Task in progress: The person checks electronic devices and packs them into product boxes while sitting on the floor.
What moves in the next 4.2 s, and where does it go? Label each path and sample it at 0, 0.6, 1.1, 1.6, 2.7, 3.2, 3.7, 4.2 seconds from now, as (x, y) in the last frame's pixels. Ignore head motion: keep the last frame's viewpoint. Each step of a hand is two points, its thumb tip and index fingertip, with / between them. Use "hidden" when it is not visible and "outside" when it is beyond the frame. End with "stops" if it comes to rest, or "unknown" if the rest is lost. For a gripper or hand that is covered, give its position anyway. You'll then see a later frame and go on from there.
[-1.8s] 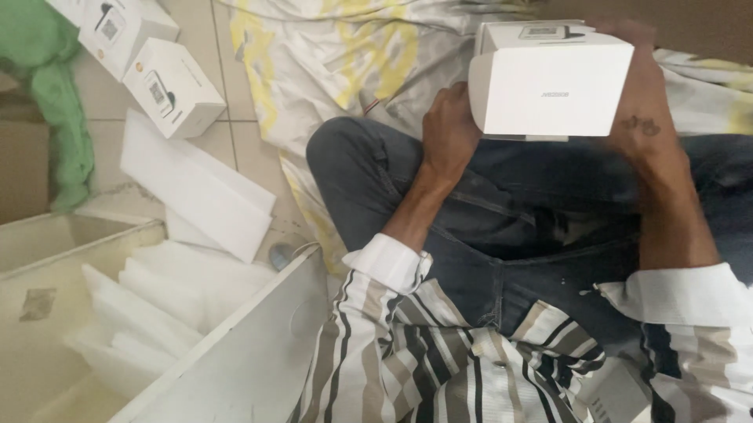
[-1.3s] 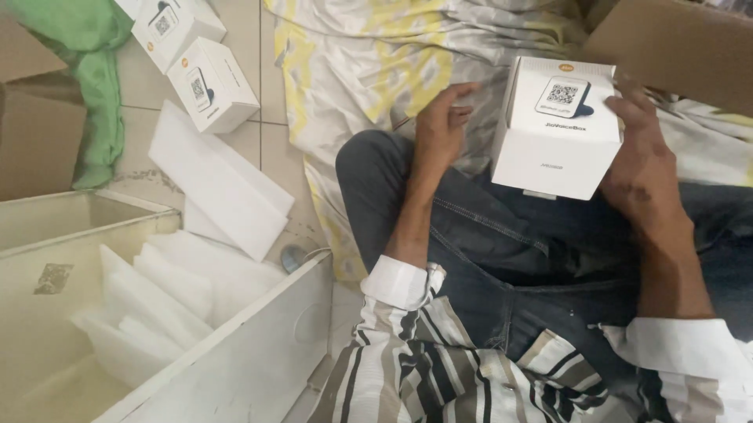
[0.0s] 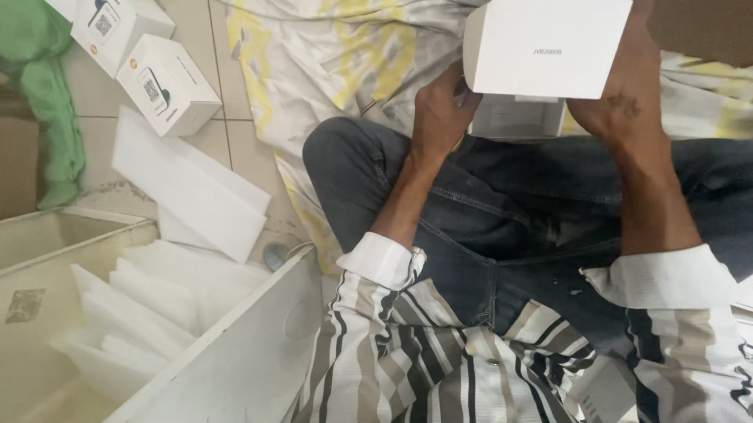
white JioVoiceBox product box: (544, 59) (535, 81) (533, 94) (527, 87) (540, 100) (547, 109) (548, 102) (488, 91)
left hand: (478, 91)/(472, 60) (483, 92)/(477, 58) (462, 100)/(469, 66) (501, 108)/(476, 74) (472, 105)/(464, 89) (474, 116)/(470, 99) (490, 113)/(515, 69) (459, 100)/(442, 61)
right hand: (568, 51)/(593, 33) (555, 77)/(588, 40) (557, 118)/(598, 67) (519, 163)/(581, 60) (566, 142)/(591, 60) (550, 172)/(573, 77) (549, 177)/(576, 76) (502, 137)/(518, 69)

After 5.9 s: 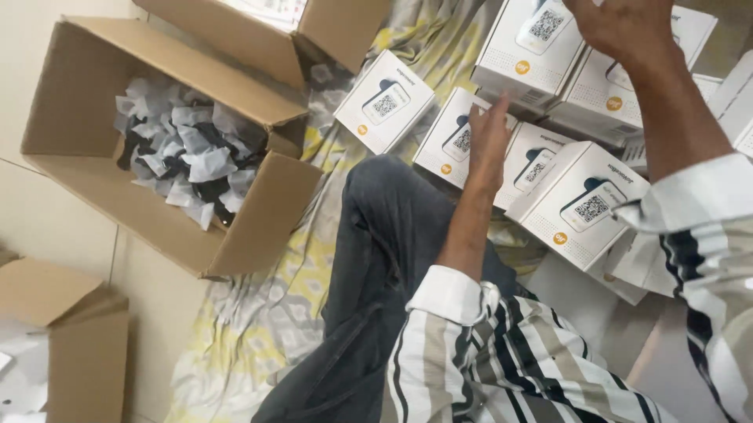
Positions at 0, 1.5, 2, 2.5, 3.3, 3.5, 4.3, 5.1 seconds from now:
white JioVoiceBox product box: (532, 47) (308, 404) outside outside outside outside (296, 390) outside
plastic-wrapped charger with black cable: hidden hidden hidden hidden (311, 364) (311, 364) hidden (272, 307)
left hand: (509, 102)/(484, 107) (302, 339)/(288, 323) (256, 345)/(269, 327) outside (299, 374)/(287, 371) (297, 376)/(291, 368) (303, 377)/(290, 368) (318, 392)/(298, 377)
right hand: (558, 11)/outside (386, 381)/(375, 350) (276, 392)/(258, 388) (336, 369)/(295, 377) (348, 374)/(315, 371) (323, 381)/(328, 363) (330, 348)/(320, 327) (286, 312)/(280, 268)

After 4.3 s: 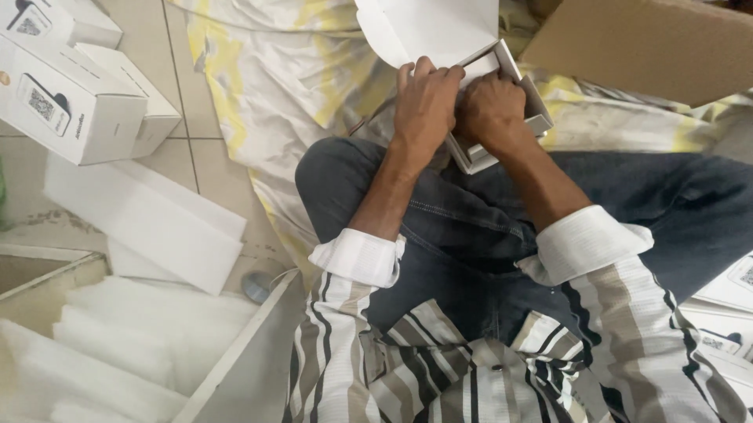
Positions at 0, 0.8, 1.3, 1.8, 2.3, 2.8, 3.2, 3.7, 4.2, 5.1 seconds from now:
white JioVoiceBox product box: (494, 108) (509, 113) (739, 146) (739, 146) (504, 79) (513, 90) (562, 71) (552, 82) (534, 102) (560, 91)
left hand: (446, 98)/(459, 76) (493, 139)/(523, 108) unknown
right hand: (460, 117)/(478, 95) (745, 90)/outside unknown

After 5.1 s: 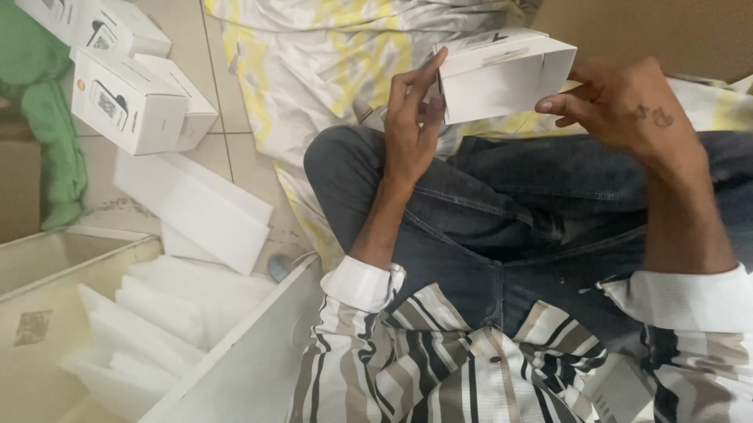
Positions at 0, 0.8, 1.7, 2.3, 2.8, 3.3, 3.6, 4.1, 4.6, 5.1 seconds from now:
white JioVoiceBox product box: (504, 78) (490, 59) (224, 129) (187, 88) stops
white JioVoiceBox product box: hidden hidden hidden hidden outside outside (512, 153) (456, 122) (442, 118) (464, 122)
left hand: (438, 95)/(438, 56) (453, 94)/(425, 55) (268, 159)/(222, 158) (661, 220)/(710, 191) outside (724, 341)/(749, 203) (478, 171)/(463, 91) (435, 85)/(429, 71) (342, 47)/(398, 41) (423, 129)/(426, 113)
right hand: (542, 109)/(550, 73) (511, 91)/(538, 25) (269, 143)/(233, 114) (703, 200)/(737, 165) outside unknown

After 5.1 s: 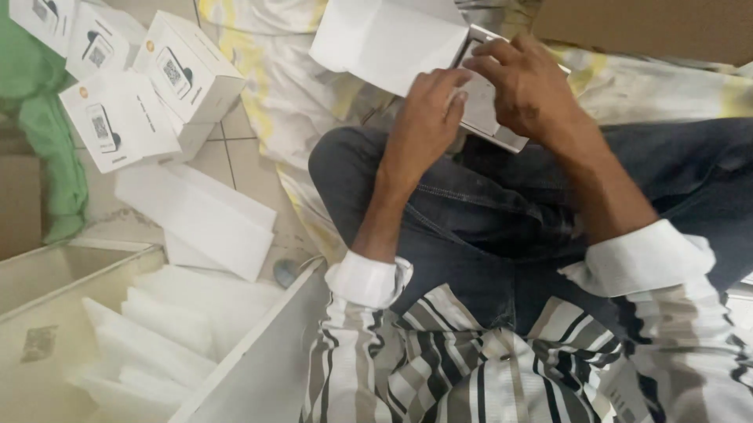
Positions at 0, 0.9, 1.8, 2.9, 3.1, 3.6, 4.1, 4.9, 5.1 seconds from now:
white JioVoiceBox product box: (500, 92) (503, 86) (499, 84) (509, 101) (509, 101) (477, 93) (475, 94) (487, 72) (497, 69)
left hand: (460, 95)/(464, 76) (452, 98)/(460, 69) (451, 79)/(456, 54) unknown
right hand: (502, 88)/(471, 66) (477, 96)/(484, 84) (466, 67)/(473, 58) unknown

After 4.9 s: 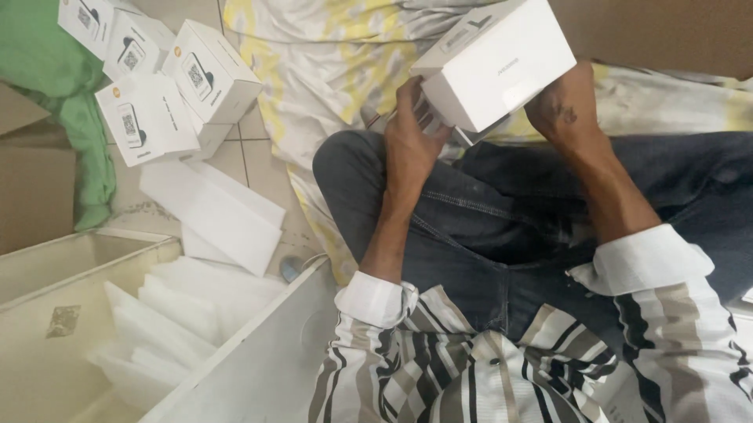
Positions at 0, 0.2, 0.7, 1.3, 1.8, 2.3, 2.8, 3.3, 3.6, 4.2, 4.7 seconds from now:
white JioVoiceBox product box: (494, 71) (504, 67) (491, 74) (486, 99) (498, 96) (516, 77) (519, 82) (513, 81) (504, 82) (486, 62) (346, 67)
left hand: (450, 121)/(416, 74) (457, 116)/(413, 62) (447, 109)/(409, 58) (411, 128)/(427, 78) (490, 120)/(449, 63) (455, 122)/(448, 79) (486, 142)/(456, 86) (481, 127)/(455, 80) (466, 120)/(444, 73) (455, 90)/(423, 52) (300, 119)/(253, 97)
right hand: (525, 67)/(529, 55) (535, 67)/(535, 61) (531, 81)/(533, 81) (546, 125)/(546, 88) (508, 137)/(535, 63) (550, 129)/(554, 57) (563, 119)/(556, 59) (558, 103)/(560, 60) (556, 96)/(570, 69) (515, 85)/(529, 27) (331, 103)/(332, 38)

